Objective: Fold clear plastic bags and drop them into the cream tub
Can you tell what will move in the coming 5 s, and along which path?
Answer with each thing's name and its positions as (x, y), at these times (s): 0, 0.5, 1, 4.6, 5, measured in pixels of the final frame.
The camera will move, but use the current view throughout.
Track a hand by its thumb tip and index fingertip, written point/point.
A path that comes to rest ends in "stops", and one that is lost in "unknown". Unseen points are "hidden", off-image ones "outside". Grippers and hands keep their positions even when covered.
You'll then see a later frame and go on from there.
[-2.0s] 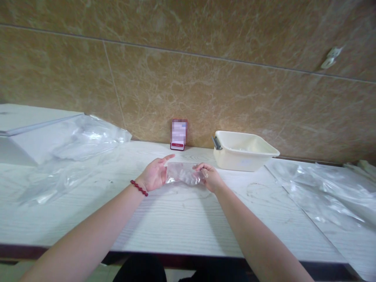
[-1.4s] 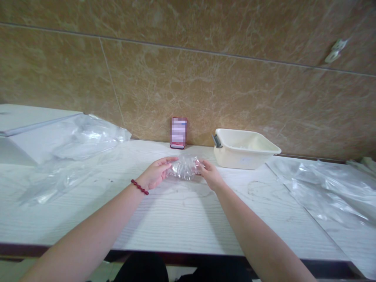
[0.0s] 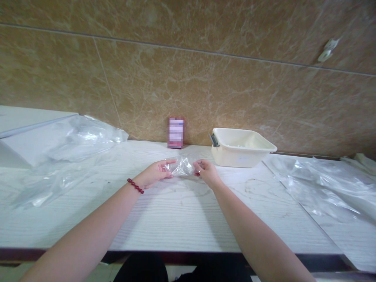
clear plastic bag: (182, 167) (178, 168) (178, 162) (242, 139) hidden
right hand: (195, 163)/(195, 166) (179, 178)/(173, 172) (188, 166)/(185, 170) (255, 128)/(255, 131) (187, 159)/(185, 162)

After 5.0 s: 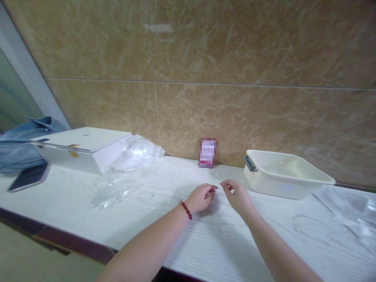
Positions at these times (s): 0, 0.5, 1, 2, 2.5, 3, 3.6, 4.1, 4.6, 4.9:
clear plastic bag: hidden (132, 174) (158, 178) (211, 186) (214, 196) (212, 203) (217, 196) (218, 167) (213, 194) (215, 200)
left hand: (214, 192)/(219, 189) (194, 177)/(196, 176) (154, 170)/(153, 172) (206, 183)/(206, 182) (202, 177)/(200, 172) (202, 179)/(200, 173) (205, 170)/(204, 169) (203, 151)/(202, 150) (202, 199)/(203, 192) (206, 200)/(207, 197)
right hand: (226, 183)/(223, 185) (216, 189)/(213, 190) (218, 189)/(215, 189) (225, 183)/(227, 174) (227, 182)/(226, 183) (227, 184)/(225, 186) (229, 173)/(227, 173) (235, 160)/(231, 160) (229, 200)/(223, 198) (233, 192)/(227, 190)

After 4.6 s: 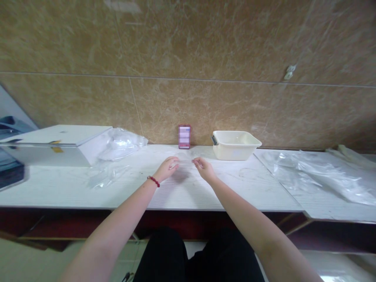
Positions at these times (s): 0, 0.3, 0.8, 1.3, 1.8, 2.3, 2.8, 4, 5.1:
clear plastic bag: (186, 161) (187, 164) (188, 162) (189, 155) (182, 150) (183, 169) stops
left hand: (178, 165)/(180, 162) (181, 165)/(182, 164) (180, 163)/(181, 164) (179, 150)/(181, 151) (176, 154)/(179, 153) (172, 181)/(178, 177) (189, 193)/(190, 183) (196, 194)/(199, 185) (191, 177)/(195, 172)
right hand: (195, 161)/(193, 162) (199, 157)/(196, 157) (198, 160)/(197, 162) (199, 143)/(197, 146) (196, 152)/(194, 152) (197, 182)/(194, 180) (197, 182)/(191, 177) (190, 157)/(190, 152) (193, 164)/(197, 157)

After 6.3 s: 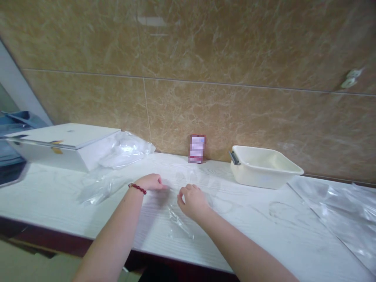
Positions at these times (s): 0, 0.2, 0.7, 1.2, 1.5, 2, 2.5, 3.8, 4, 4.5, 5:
clear plastic bag: (187, 197) (187, 197) (185, 200) (186, 200) (186, 202) (188, 204) (189, 204) (196, 203) (196, 203) (204, 200) (202, 199)
left hand: (166, 186)/(161, 186) (165, 187)/(165, 189) (177, 183)/(178, 180) (180, 182)/(179, 184) (175, 190)/(176, 191) (174, 200)/(178, 195) (175, 205)/(180, 194) (179, 188)/(175, 185) (183, 188)/(184, 184) (212, 207)/(211, 193) (209, 211)/(212, 196)
right hand: (181, 196)/(182, 197) (174, 215)/(174, 216) (185, 193)/(186, 188) (184, 194)/(181, 187) (188, 198)/(183, 199) (194, 198)/(188, 200) (195, 198)/(190, 200) (224, 180)/(222, 179) (221, 181)/(222, 181) (220, 185)/(220, 185) (215, 180)/(214, 179)

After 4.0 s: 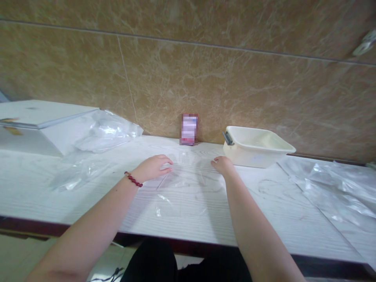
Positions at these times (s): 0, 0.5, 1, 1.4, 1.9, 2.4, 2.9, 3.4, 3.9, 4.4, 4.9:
clear plastic bag: (187, 183) (195, 180) (193, 179) (190, 180) (191, 178) (191, 179) stops
left hand: (173, 169)/(173, 165) (203, 186)/(203, 173) (200, 190)/(203, 176) (200, 190)/(203, 176) (193, 163)/(195, 163) (195, 157)/(196, 161) (189, 166)/(192, 163) (188, 167)/(190, 163) (187, 167)/(190, 163) (186, 165)/(187, 161) (198, 186)/(200, 179)
right hand: (213, 162)/(215, 161) (212, 165)/(213, 165) (207, 160)/(206, 159) (197, 163)/(198, 159) (197, 161)/(199, 155) (195, 161)/(195, 157) (204, 167)/(201, 167) (202, 178)/(200, 171) (201, 176)/(200, 170) (202, 179)/(199, 170) (199, 177)/(199, 170)

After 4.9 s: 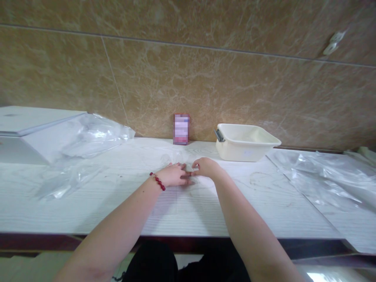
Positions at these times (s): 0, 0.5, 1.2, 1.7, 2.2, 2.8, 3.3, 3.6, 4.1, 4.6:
clear plastic bag: (186, 180) (185, 180) (180, 180) (173, 184) (172, 183) (173, 166) (180, 164) (179, 163) stops
left hand: (191, 184)/(193, 177) (188, 181)/(189, 176) (175, 157)/(176, 159) (167, 150)/(168, 153) (160, 148)/(162, 151) (153, 144)/(167, 156) (169, 158)/(169, 159) (168, 160)/(167, 161) (168, 158)/(167, 159) (169, 157)/(168, 151)
right hand: (192, 175)/(192, 168) (195, 177)/(192, 167) (196, 168)/(194, 160) (198, 213)/(194, 203) (199, 207)/(197, 206) (194, 159)/(193, 158) (192, 153)/(195, 153) (193, 163)/(195, 153) (192, 159)/(194, 153) (191, 158)/(190, 153)

